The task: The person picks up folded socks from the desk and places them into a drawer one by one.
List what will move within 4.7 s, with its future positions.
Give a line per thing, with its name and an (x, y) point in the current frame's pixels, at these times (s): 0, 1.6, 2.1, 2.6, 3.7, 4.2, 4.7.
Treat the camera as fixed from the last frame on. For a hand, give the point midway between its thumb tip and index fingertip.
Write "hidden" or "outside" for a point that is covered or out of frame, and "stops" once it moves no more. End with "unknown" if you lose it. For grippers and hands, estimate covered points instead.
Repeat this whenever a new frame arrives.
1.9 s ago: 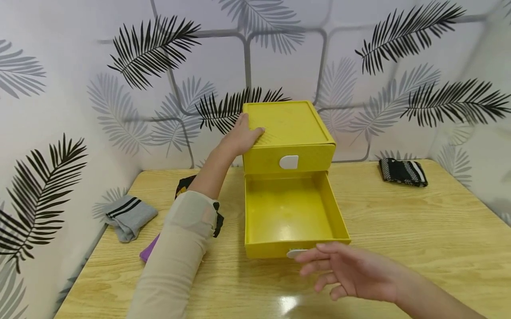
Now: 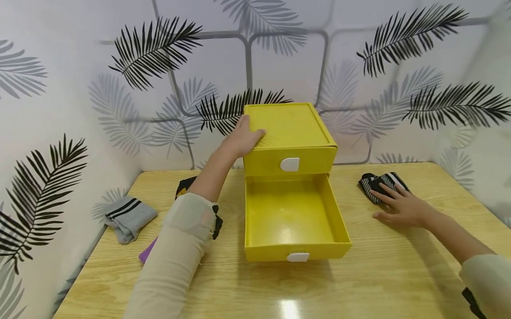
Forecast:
black and white striped folded socks: (383, 187) (372, 191) hidden hidden (374, 188) (370, 187) (368, 188)
right hand: (365, 200) (362, 185) unknown

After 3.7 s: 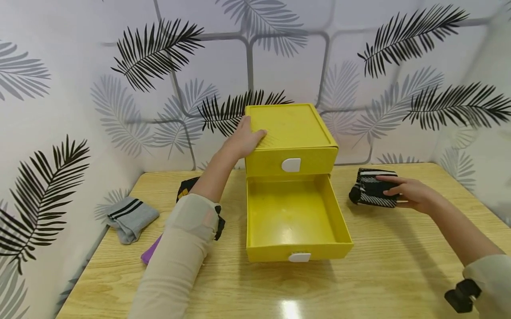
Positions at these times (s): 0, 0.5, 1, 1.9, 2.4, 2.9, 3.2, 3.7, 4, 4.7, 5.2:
black and white striped folded socks: (375, 188) (371, 187) (369, 188) (341, 198) (308, 209) (306, 218) (308, 220) (303, 222) stops
right hand: (368, 181) (367, 179) (367, 180) (343, 188) (311, 196) (305, 211) (308, 213) (320, 201) (326, 139) (306, 120) unknown

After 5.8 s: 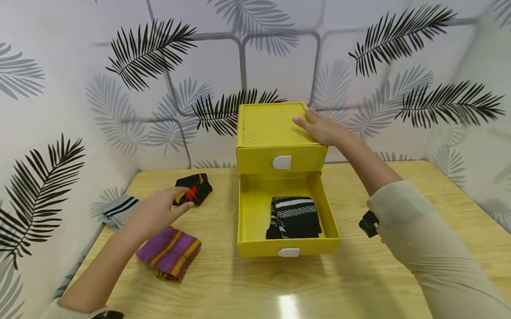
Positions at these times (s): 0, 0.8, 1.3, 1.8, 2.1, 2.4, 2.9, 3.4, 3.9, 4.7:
purple folded socks with orange stripes: (169, 253) (199, 227) (210, 219) (210, 218) (212, 219) (213, 217) (214, 217) (213, 208) (210, 200) (252, 206)
left hand: (200, 194) (215, 232) (224, 218) (217, 217) (218, 213) (216, 209) (214, 208) (212, 199) (209, 193) (245, 197)

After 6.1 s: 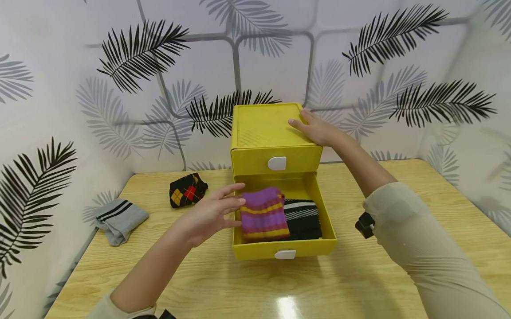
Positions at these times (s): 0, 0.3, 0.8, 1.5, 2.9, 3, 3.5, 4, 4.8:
yellow plastic drawer with white handle: (282, 220) (282, 220) (282, 220) (282, 219) (280, 201) (279, 199) (277, 192) (276, 184) (275, 184)
yellow plastic drawer with white handle: hidden hidden hidden hidden hidden hidden (295, 208) (295, 208) (275, 206)
left hand: (248, 191) (249, 197) (296, 256) (292, 244) (287, 212) (286, 210) (283, 196) (281, 186) (280, 203)

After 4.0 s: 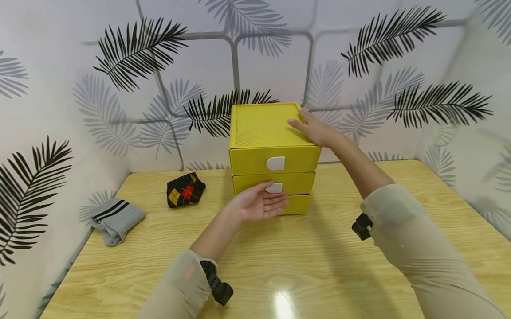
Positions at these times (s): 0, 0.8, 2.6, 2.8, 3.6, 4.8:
yellow plastic drawer with white handle: (289, 206) (273, 206) (274, 223) (276, 226) (278, 233) (278, 236)
left hand: (279, 186) (278, 203) (282, 235) (283, 239) (287, 253) (269, 229)

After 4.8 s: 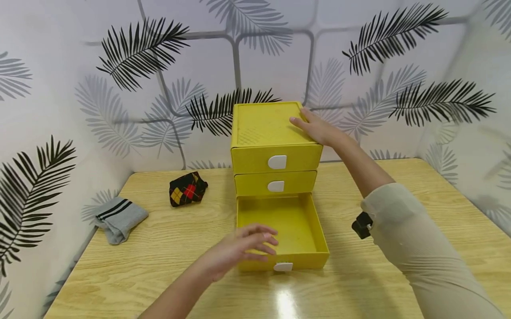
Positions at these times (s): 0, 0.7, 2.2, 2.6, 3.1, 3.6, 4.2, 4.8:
black argyle folded socks with red and yellow diamonds: (188, 190) (188, 190) (197, 191) (199, 194) (200, 198) (202, 201) (209, 200) (207, 204)
left hand: (271, 227) (190, 184) (207, 190) (207, 190) (205, 191) (205, 194) (212, 193) (210, 196)

